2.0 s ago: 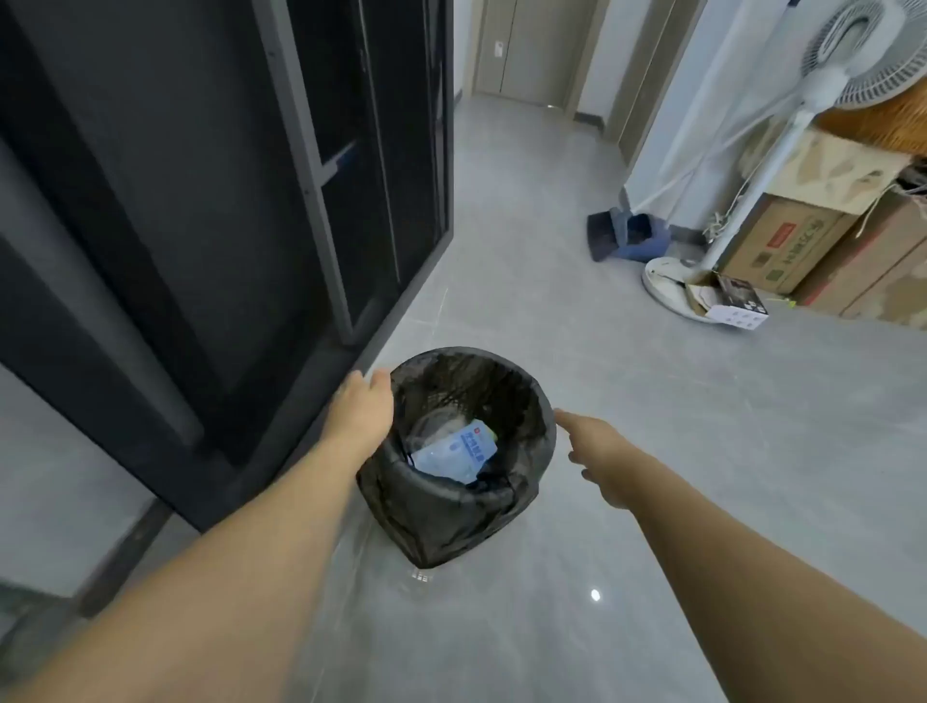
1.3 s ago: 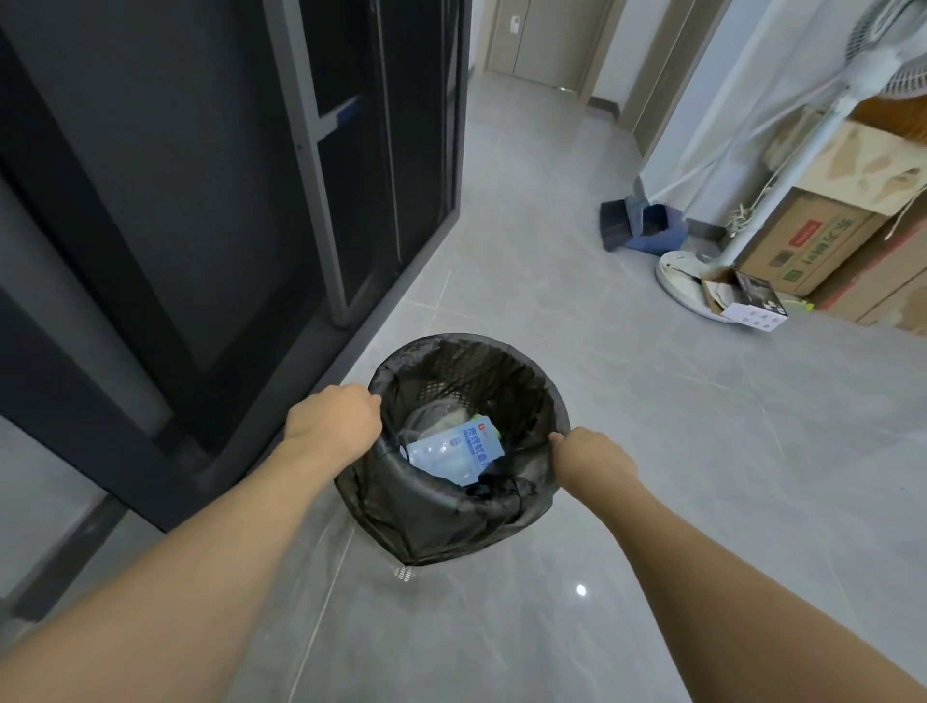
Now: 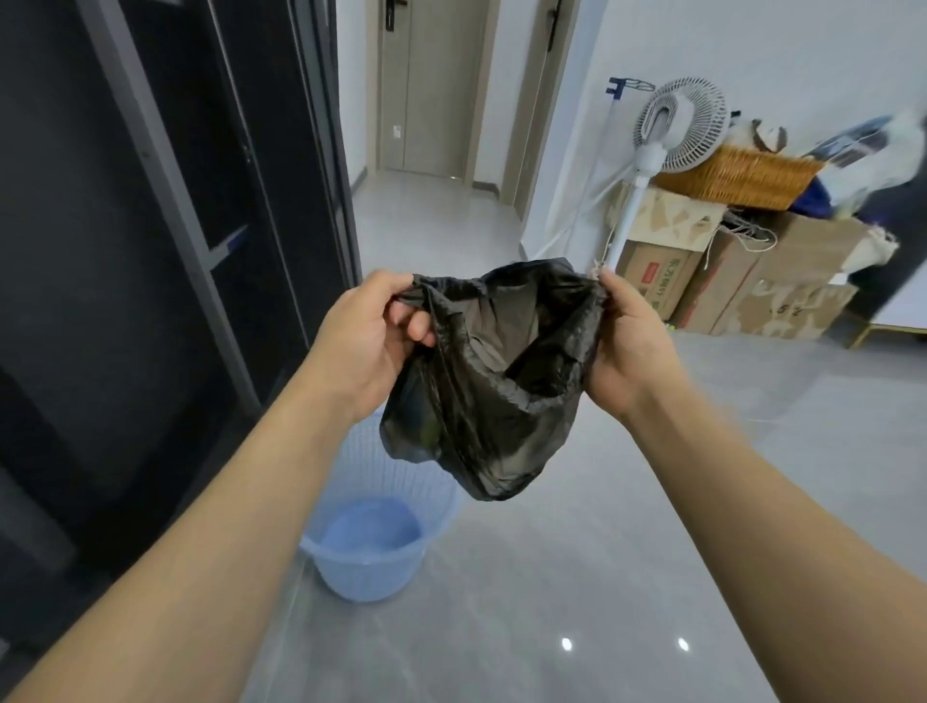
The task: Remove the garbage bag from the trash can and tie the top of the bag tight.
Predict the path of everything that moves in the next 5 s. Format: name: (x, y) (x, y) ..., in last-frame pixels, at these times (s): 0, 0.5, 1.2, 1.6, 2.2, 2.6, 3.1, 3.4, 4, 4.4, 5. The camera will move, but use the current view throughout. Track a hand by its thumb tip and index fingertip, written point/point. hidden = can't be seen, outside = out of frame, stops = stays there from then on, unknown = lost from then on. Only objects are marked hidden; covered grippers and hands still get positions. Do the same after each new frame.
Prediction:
black plastic garbage bag: (492, 377) (651, 508) (606, 591) (603, 585) (640, 558) (626, 577) (618, 555) (619, 605) (634, 613) (622, 634) (595, 663)
left hand: (411, 278)/(393, 319) (598, 414)/(597, 434) (512, 540)/(488, 564) (561, 559)/(571, 570) (540, 465)/(547, 474) (570, 551)/(506, 528) (552, 539)/(533, 549) (548, 546)/(496, 502) (547, 579)/(548, 590) (550, 566)/(551, 572) (485, 637)/(475, 649)
right hand: (592, 270)/(551, 274) (711, 428)/(683, 438) (691, 600)/(708, 619) (636, 601)/(623, 608) (742, 548)/(749, 548) (741, 517)/(737, 525) (795, 481)/(806, 461) (803, 515)/(783, 493) (742, 534)/(737, 494) (729, 622)/(711, 613) outside

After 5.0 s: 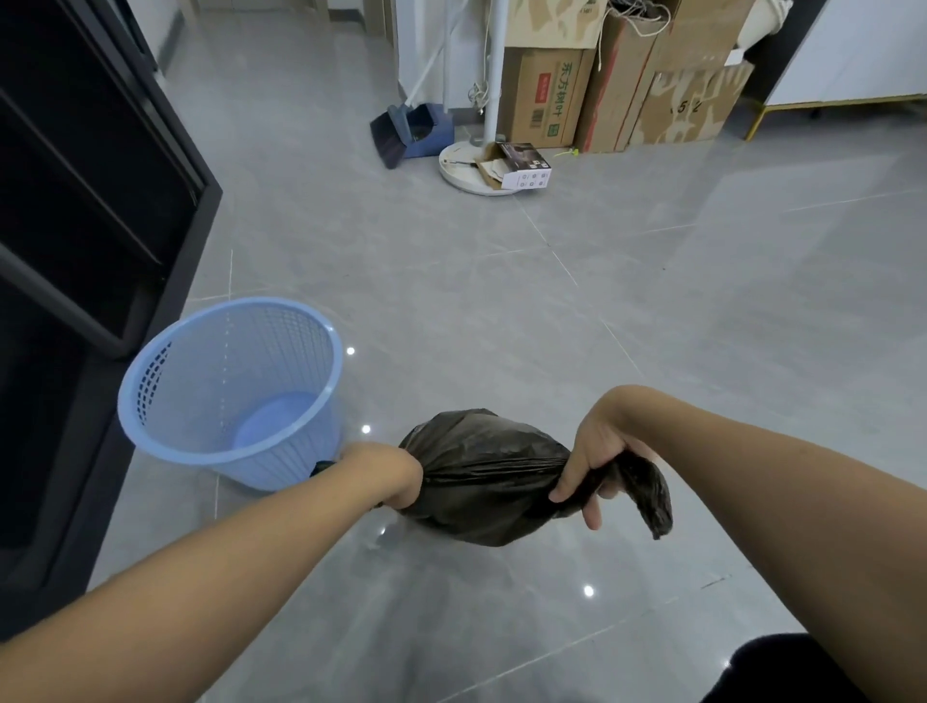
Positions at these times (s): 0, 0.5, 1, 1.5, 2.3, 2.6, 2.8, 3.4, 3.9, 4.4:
black plastic garbage bag: (485, 477) (467, 420) (502, 406) (508, 434) (491, 450) (499, 462) (498, 462) (496, 449) (518, 417) (438, 425)
left hand: (383, 486)/(379, 499) (413, 384)/(404, 385) (486, 414)/(440, 421) (456, 489)/(457, 483) (443, 431)/(412, 440) (423, 414)/(403, 427) (434, 400)/(420, 416) (447, 364)/(439, 379) (441, 337)/(456, 350) (410, 333)/(422, 347)
right hand: (558, 504)/(598, 520) (532, 345)/(556, 368) (562, 334)/(565, 354) (560, 350)/(550, 345) (487, 421)/(463, 414) (474, 437)/(494, 448) (489, 445)/(491, 447) (470, 456)/(477, 467) (497, 414)/(496, 409) (463, 414)/(469, 410)

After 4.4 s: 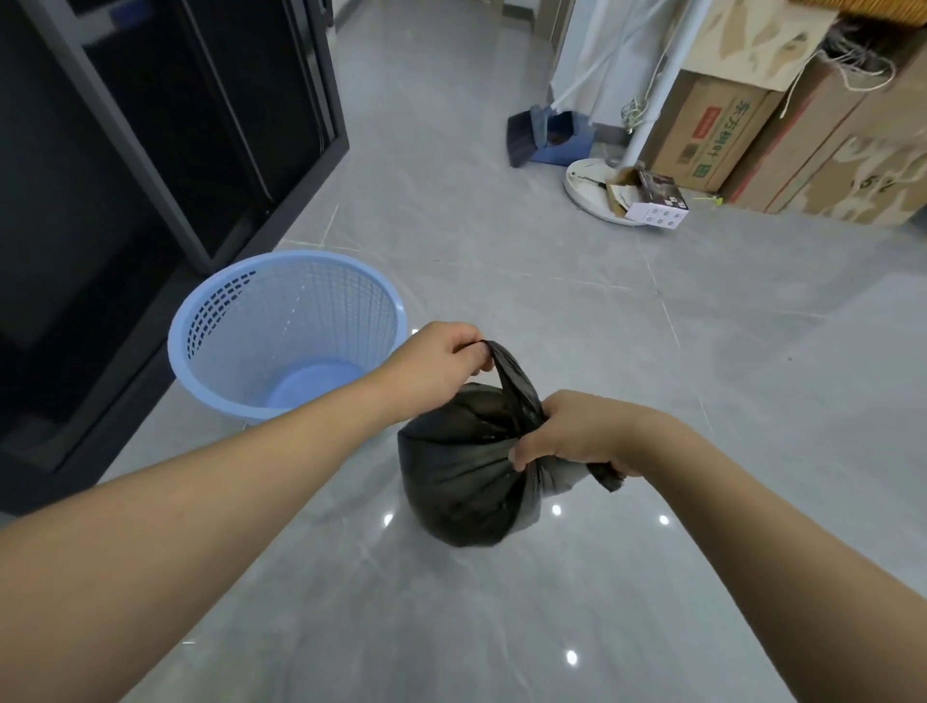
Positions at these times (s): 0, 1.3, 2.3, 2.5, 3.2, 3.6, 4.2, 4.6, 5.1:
black plastic garbage bag: (481, 461) (557, 497) (528, 488) (517, 487) (519, 485) (516, 494) stops
left hand: (484, 345)/(493, 365) (496, 378)/(510, 395) (506, 443)/(501, 441) (493, 441)/(494, 436) (487, 436)/(483, 440) (482, 439)/(479, 443) (481, 429)/(477, 433) (490, 455)/(496, 409) (528, 441)/(525, 440)
right hand: (515, 461)/(524, 458) (582, 453)/(557, 424) (578, 433)/(573, 427) (562, 474)/(545, 455) (574, 454)/(585, 472) (564, 456)/(570, 466) (546, 451)/(545, 463) (567, 441)/(561, 452) (563, 428)/(549, 447)

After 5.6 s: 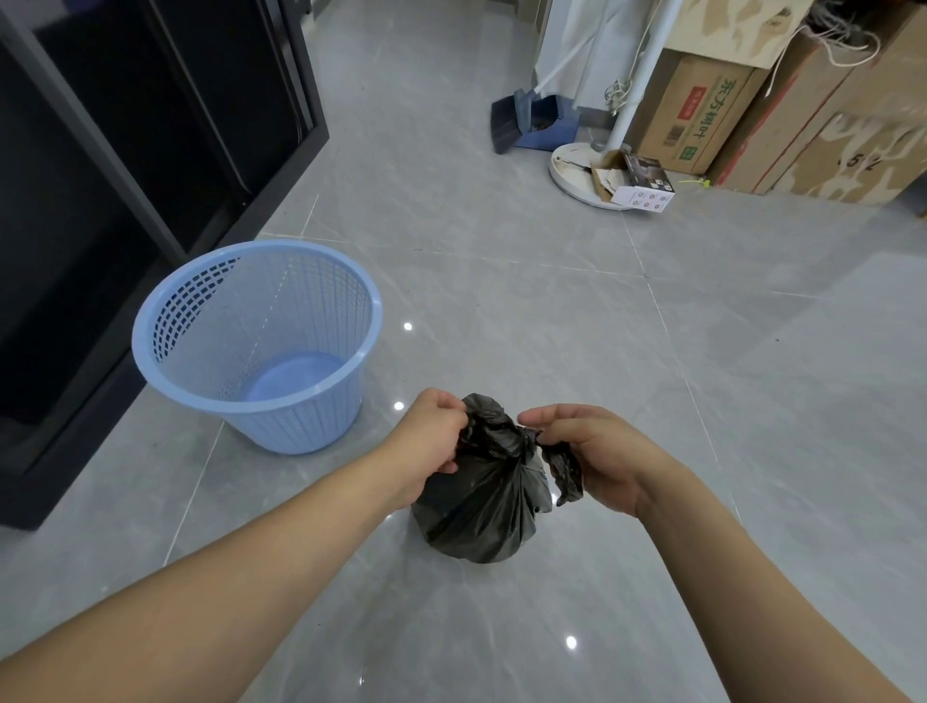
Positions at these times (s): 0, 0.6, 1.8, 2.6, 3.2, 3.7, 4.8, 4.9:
black plastic garbage bag: (484, 483) (489, 476) (500, 497) (501, 496) (553, 459) (537, 477) (511, 513) (510, 516)
left hand: (458, 419)/(469, 409) (479, 399)/(483, 409) (481, 455)/(482, 412) (480, 457)/(448, 463) (486, 476)/(480, 483) (465, 450)/(453, 460) (467, 413)/(474, 440) (473, 413)/(476, 440)
right hand: (541, 443)/(516, 427) (544, 420)/(525, 407) (560, 447)/(571, 467) (587, 433)/(611, 461) (584, 432)/(563, 424) (540, 477)/(522, 483) (539, 456)/(524, 429) (533, 453)/(516, 435)

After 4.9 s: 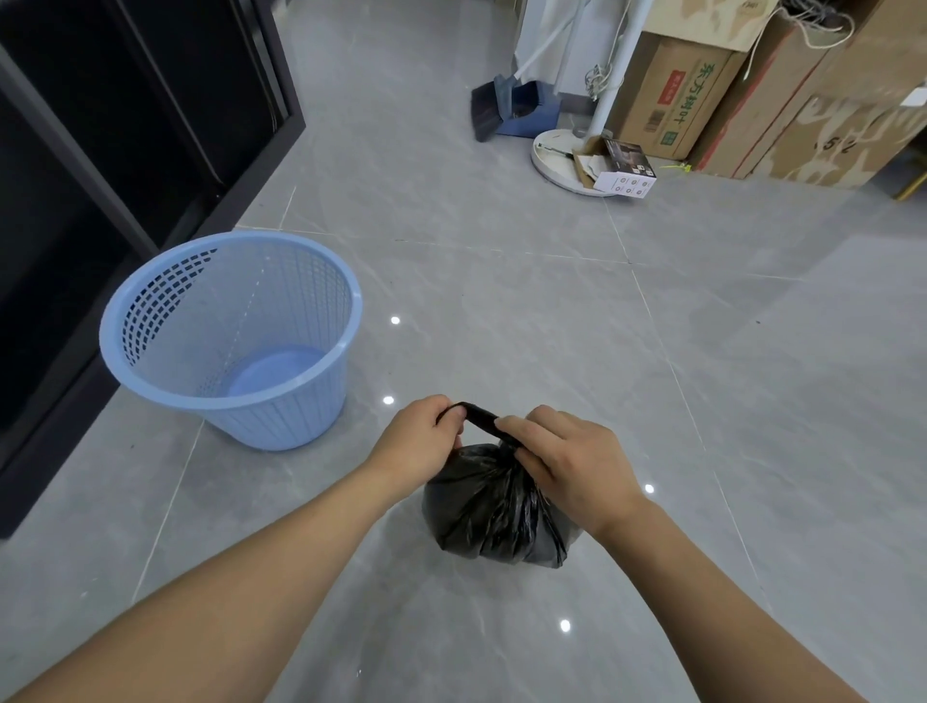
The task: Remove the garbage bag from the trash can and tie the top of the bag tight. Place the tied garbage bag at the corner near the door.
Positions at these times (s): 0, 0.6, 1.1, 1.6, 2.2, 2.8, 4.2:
black plastic garbage bag: (497, 503) (516, 517) (516, 517) (510, 515) (504, 508) (514, 510) (539, 464)
left hand: (458, 402)/(462, 429) (497, 473)/(494, 470) (485, 445)/(480, 457) (481, 443)/(477, 455) (472, 452)/(483, 444) (501, 464)/(495, 438) (515, 344)/(527, 343)
right hand: (518, 440)/(501, 422) (528, 461)/(543, 463) (534, 457)/(534, 466) (536, 452)/(528, 449) (546, 447)/(522, 452) (533, 454)/(529, 452) (598, 413)/(604, 444)

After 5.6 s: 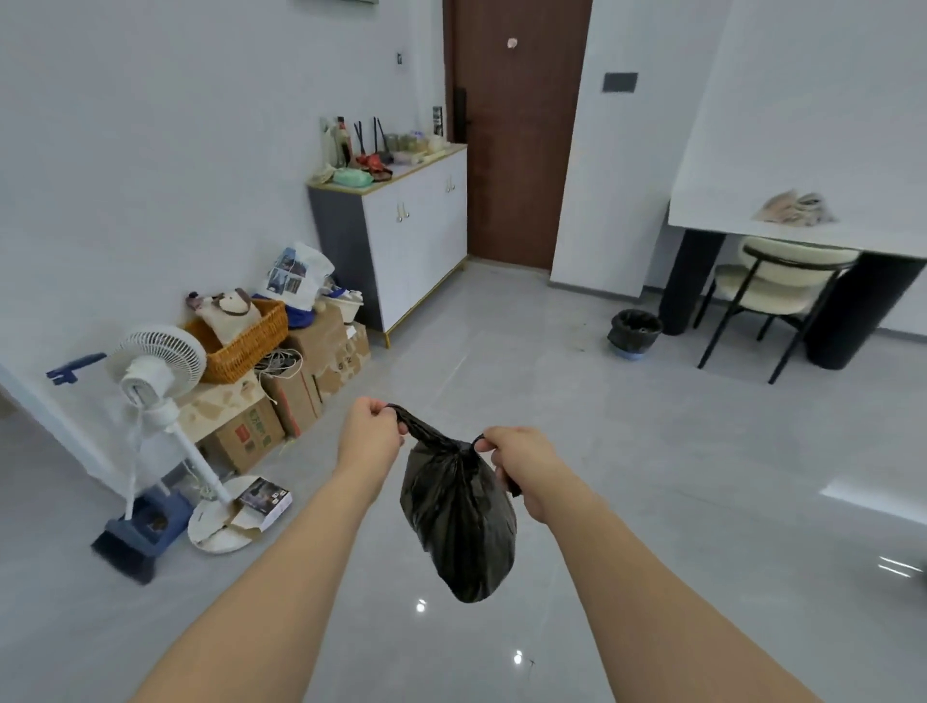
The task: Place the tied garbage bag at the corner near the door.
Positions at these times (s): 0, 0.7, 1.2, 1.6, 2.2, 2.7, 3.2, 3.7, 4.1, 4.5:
black plastic garbage bag: (459, 513) (630, 421) (579, 308) (588, 224) (619, 183) (610, 158) (607, 161) (586, 195) (571, 251) (567, 274)
left hand: (383, 414)/(394, 413) (548, 291)/(557, 286) (540, 227)/(548, 223) (563, 172)/(569, 169) (603, 138)/(608, 136) (601, 129)/(604, 127) (597, 138)/(600, 138) (575, 183)/(577, 183) (559, 242)/(560, 243) (556, 264)/(557, 265)
right hand: (490, 443)/(479, 453) (674, 330)/(668, 353) (620, 245)/(625, 260) (619, 183)/(622, 194) (639, 149)/(638, 158) (631, 138)/(633, 142) (624, 151)/(621, 153) (602, 192)/(600, 194) (584, 249)/(583, 251) (580, 270)/(579, 273)

